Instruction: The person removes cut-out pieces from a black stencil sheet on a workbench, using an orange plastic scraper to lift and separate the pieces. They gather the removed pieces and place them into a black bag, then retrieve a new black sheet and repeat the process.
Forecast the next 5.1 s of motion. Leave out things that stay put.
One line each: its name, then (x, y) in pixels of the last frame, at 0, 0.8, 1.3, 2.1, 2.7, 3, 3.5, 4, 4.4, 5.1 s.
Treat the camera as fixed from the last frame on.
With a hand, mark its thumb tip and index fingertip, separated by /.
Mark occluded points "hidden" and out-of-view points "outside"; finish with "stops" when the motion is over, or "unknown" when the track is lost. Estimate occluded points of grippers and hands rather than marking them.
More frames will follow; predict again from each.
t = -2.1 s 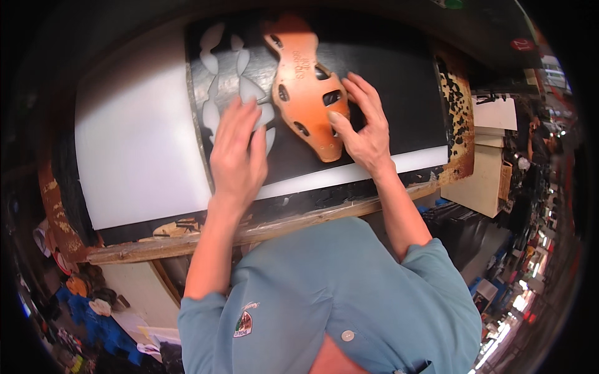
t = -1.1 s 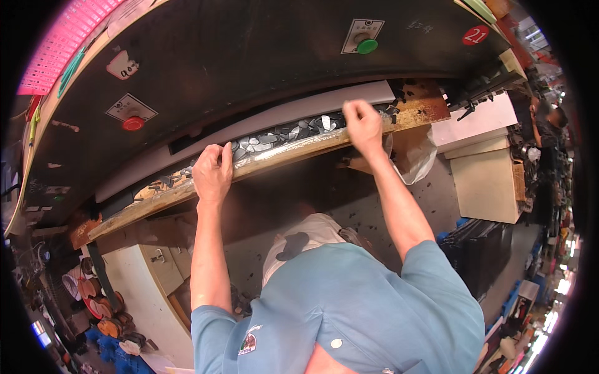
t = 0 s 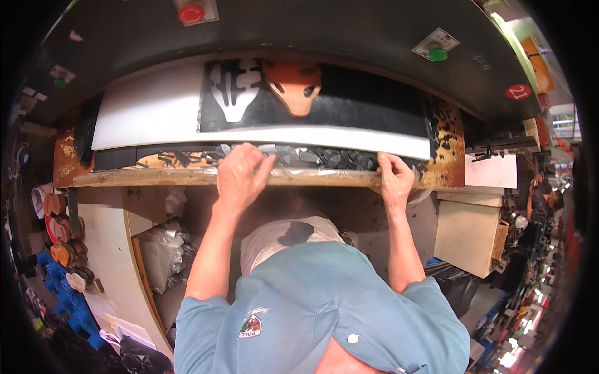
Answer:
orange cutting die: (293, 82) (301, 49) (326, 47) (343, 70) (343, 70) (343, 70) (343, 70) (343, 70) (343, 70) (384, 93)
black openwork cut-out piece: hidden hidden (314, 91) (292, 84) (288, 79) (279, 91) (206, 113) (144, 54) (95, 120) hidden
black rubber scrap: hidden hidden hidden hidden hidden (338, 77) (356, 66) hidden hidden hidden
left hand: (270, 159)/(260, 163) (274, 92)/(273, 76) (312, 110)/(315, 114) (282, 109)/(285, 118) (280, 112)/(289, 119) (254, 123)/(265, 130) (177, 143)/(185, 142) (106, 46)/(114, 44) (77, 141)/(82, 142) (272, 78)/(272, 61)
right hand: (379, 156)/(376, 155) (311, 96)/(325, 68) (343, 78)/(334, 66) (335, 124)/(350, 90) (297, 93)/(290, 91) (367, 63)/(362, 75) (374, 65)/(367, 69) (295, 127)/(295, 128) (298, 129)/(298, 130) (371, 147)/(398, 119)

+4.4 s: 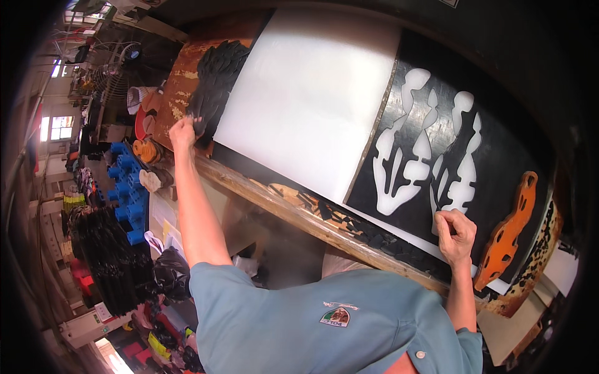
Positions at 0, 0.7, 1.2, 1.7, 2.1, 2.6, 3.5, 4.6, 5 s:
orange cutting die: (507, 232) (520, 233) (521, 234) (506, 187) (503, 205) (487, 224) hidden (501, 183) (521, 205)
left hand: (189, 113)/(195, 113) (440, 157)/(445, 133) (438, 255)/(455, 244) (444, 217)/(458, 196) (417, 247)/(424, 245) (405, 247)/(404, 249) (423, 237)/(411, 236) (464, 189)/(471, 173) (472, 199)/(477, 175)
right hand: (438, 215)/(437, 217) (483, 258)/(516, 241) (483, 253)/(513, 233) (470, 208)/(501, 184) (461, 231)/(504, 212) (541, 248)/(543, 246) (488, 262)/(487, 266) (464, 209)/(496, 178) (510, 226)/(518, 185)

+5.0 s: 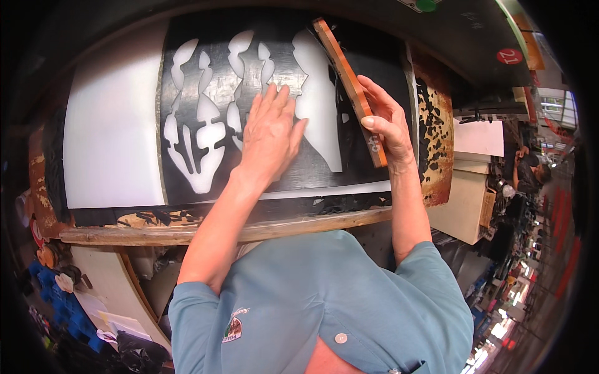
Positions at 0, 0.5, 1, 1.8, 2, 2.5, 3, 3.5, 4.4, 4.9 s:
orange cutting die: (350, 91) (372, 94) (398, 122) (406, 120) stops
black openwork cut-out piece: hidden (323, 110) (323, 115) (308, 104) (310, 111) (305, 110) (307, 109) (299, 113) (288, 130) (302, 101)
narrow black rubber scrap: hidden hidden hidden (333, 121) (353, 89) hidden hidden hidden hidden hidden
black rubber scrap: hidden hidden hidden hidden hidden hidden hidden (320, 96) (335, 91) (330, 80)
left hand: (304, 123)/(296, 97) (320, 137)/(320, 148) (323, 136)/(318, 142) (320, 138)/(324, 147) (306, 142)/(310, 152) (301, 140)/(313, 147) (296, 144)/(312, 146) (287, 143)/(303, 143) (279, 140)/(290, 154) (342, 124)/(337, 129)
right hand: (363, 121)/(356, 79) (393, 117)/(370, 79) (382, 148)/(405, 120) (342, 119)/(334, 117) (368, 90)/(360, 98) (331, 135)/(328, 125) (338, 134)/(338, 126) (332, 108)/(330, 110) (360, 87)/(352, 96) (346, 82)/(339, 88)

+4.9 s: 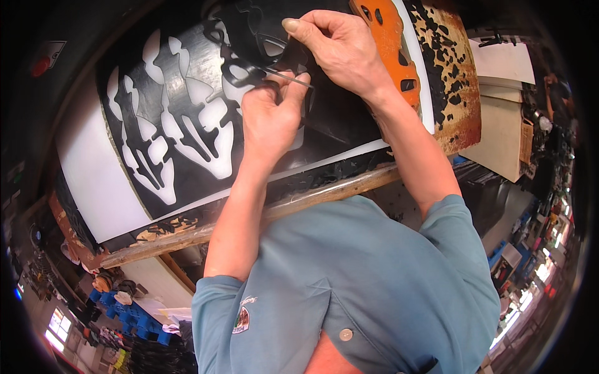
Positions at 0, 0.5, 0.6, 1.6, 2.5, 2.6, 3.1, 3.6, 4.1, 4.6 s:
orange cutting die: (391, 54) (391, 54) (391, 54) (391, 54) (391, 54) (391, 54) (391, 54) (381, 51) (401, 54) (337, 30)
black stencil sheet: (239, 98) (239, 98) (239, 98) (239, 98) (239, 98) (239, 98) (239, 98) (239, 98) (256, 91) (249, 85)
black openwork cut-out piece: (257, 65) (310, 70) (296, 66) (225, 130) (64, 194) (53, 219) (74, 205) hidden hidden hidden
black rubber scrap: (267, 33) (321, 16) (303, 9) hidden hidden hidden hidden hidden hidden hidden
left hand: (304, 78)/(304, 85) (311, 101)/(305, 111) (304, 103)/(301, 110) (185, 171)/(200, 175) (29, 224)/(35, 214) (39, 230)/(44, 224) (79, 233)/(78, 236) (284, 87)/(269, 53) (327, 135)/(316, 93) (320, 113)/(303, 79)
right hand: (285, 26)/(286, 36) outside outside (312, 8)/(305, 13) (334, 8)/(327, 6) (339, 9)/(333, 7) (345, 8)/(341, 3) (363, 108)/(405, 62) (380, 110)/(405, 60) (332, 91)/(349, 40)

